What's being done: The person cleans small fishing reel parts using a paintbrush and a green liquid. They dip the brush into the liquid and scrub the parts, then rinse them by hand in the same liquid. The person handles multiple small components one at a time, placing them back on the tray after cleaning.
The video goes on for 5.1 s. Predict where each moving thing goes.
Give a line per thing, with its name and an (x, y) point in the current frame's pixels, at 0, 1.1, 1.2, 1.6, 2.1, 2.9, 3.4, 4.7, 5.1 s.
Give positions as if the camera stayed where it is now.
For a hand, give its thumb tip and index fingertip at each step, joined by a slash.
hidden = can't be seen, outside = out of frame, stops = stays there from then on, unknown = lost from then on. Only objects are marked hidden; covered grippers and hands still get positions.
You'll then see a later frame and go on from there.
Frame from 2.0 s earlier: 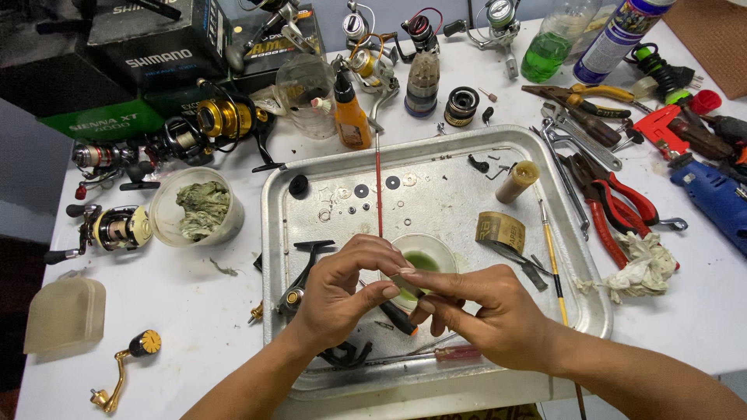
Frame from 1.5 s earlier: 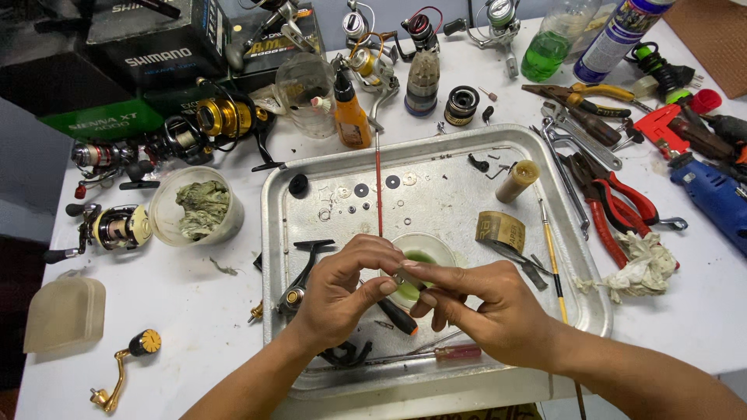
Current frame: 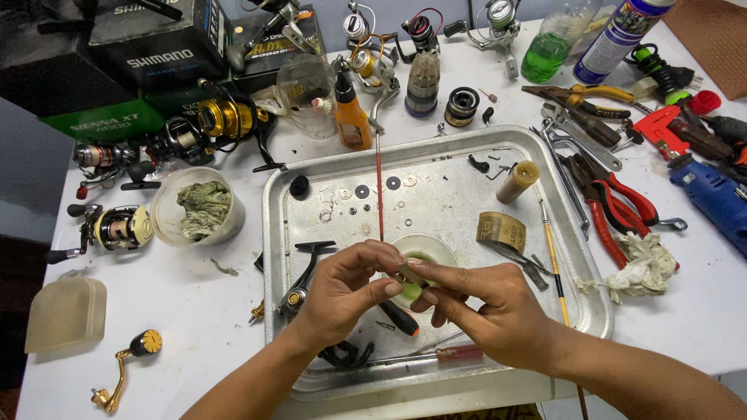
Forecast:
folded gray sandpaper strip: (412, 275) (412, 271) (414, 270) (406, 272) (404, 277) (404, 281) (411, 272) (428, 255) (415, 278)
left hand: (397, 286)/(398, 270) (395, 277)/(394, 263) (395, 279)/(392, 264) (396, 283)/(391, 240) (395, 284)/(388, 241) (396, 285)/(385, 245) (392, 280)/(384, 246) (395, 281)/(393, 272) (391, 284)/(371, 249)
right hand: (427, 303)/(411, 265) (431, 298)/(416, 264) (430, 299)/(412, 267) (426, 300)/(409, 266) (424, 303)/(407, 270) (424, 306)/(405, 272) (428, 300)/(410, 264) (442, 286)/(430, 242) (435, 301)/(413, 267)

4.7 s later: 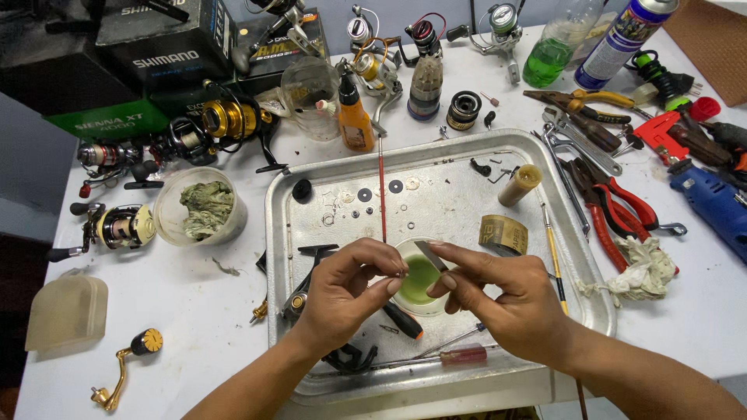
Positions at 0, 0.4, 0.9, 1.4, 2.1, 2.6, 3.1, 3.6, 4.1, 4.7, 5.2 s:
folded gray sandpaper strip: (431, 255) (418, 278) (415, 284) (492, 262) hidden hidden hidden hidden hidden hidden hidden
small brass roller: hidden hidden hidden (440, 292) (440, 292) hidden hidden hidden (414, 266) (415, 261) (414, 269)
left hand: (398, 282)/(396, 273) (394, 285)/(375, 249) (400, 293)/(380, 252) (410, 285)/(412, 278) (421, 273)/(419, 264) (394, 294)/(385, 284) (404, 311)/(396, 300) (402, 308)/(393, 301) (392, 279)/(387, 272) (420, 273)/(421, 267) (412, 277)/(409, 273)
right hand: (444, 287)/(433, 243) (438, 302)/(416, 268) (435, 307)/(411, 274) (509, 271)/(515, 261) (471, 275)/(471, 256) (430, 268)/(424, 270) (435, 294)/(449, 291) (441, 280)/(450, 282) (423, 276)/(427, 278) (418, 261)/(422, 261) (422, 274)/(416, 260)

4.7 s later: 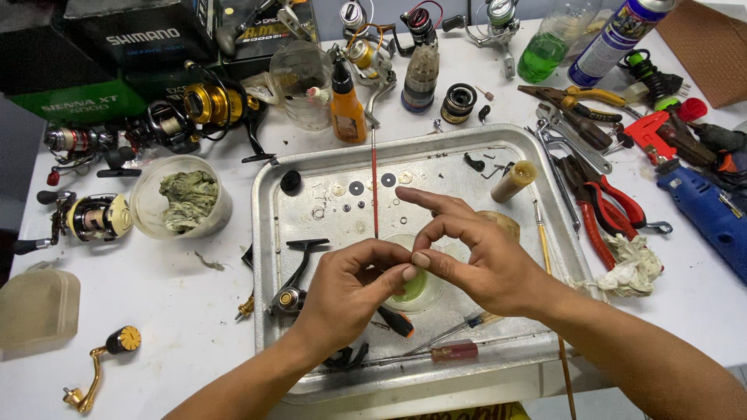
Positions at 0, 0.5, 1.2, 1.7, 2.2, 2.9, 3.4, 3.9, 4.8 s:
left hand: (415, 270)/(417, 264) (407, 275)/(403, 270) (397, 259)/(397, 258) (394, 271)/(390, 266) (400, 270)/(392, 269) (399, 268)/(391, 266) (391, 270)/(393, 263) (393, 270)/(394, 263) (424, 276)/(420, 270)
right hand: (415, 258)/(418, 259) (419, 272)/(413, 258) (437, 294)/(422, 261) (440, 318)/(423, 276) (441, 329)/(423, 281) (445, 334)/(423, 277) (452, 327)/(427, 270) (465, 323)/(434, 273) (429, 273)/(432, 266)

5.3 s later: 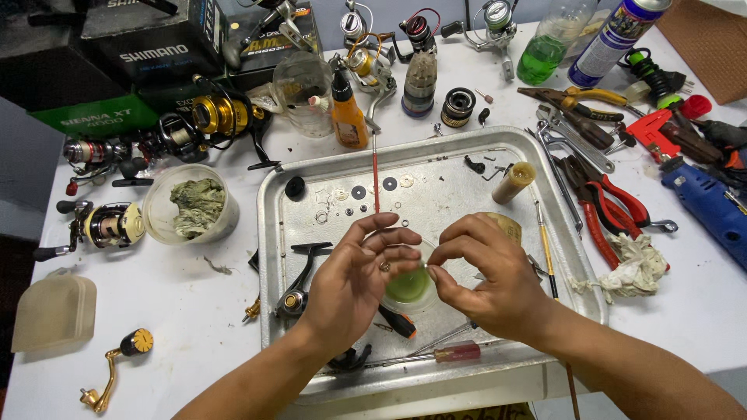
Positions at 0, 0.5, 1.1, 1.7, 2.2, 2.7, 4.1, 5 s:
small silver metal ring: (427, 266) (404, 277) (404, 278) (403, 280) (410, 285) (421, 290) (432, 318) hidden
small brass roller: (384, 266) hidden hidden (395, 281) (408, 288) (420, 291) (431, 319) hidden
left hand: (372, 255)/(396, 222) (390, 274)/(409, 219) (396, 288)/(406, 213) (396, 281)/(401, 212) (411, 291)/(417, 220) (423, 299)/(432, 292) (437, 324)/(436, 314) (435, 321)/(443, 301)
right hand: (429, 269)/(434, 261) (411, 274)/(405, 265) (411, 270)/(417, 268) (414, 290)/(409, 278) (421, 287)/(422, 278) (436, 297)/(431, 285) (439, 327)/(437, 302) (432, 320)/(434, 297)

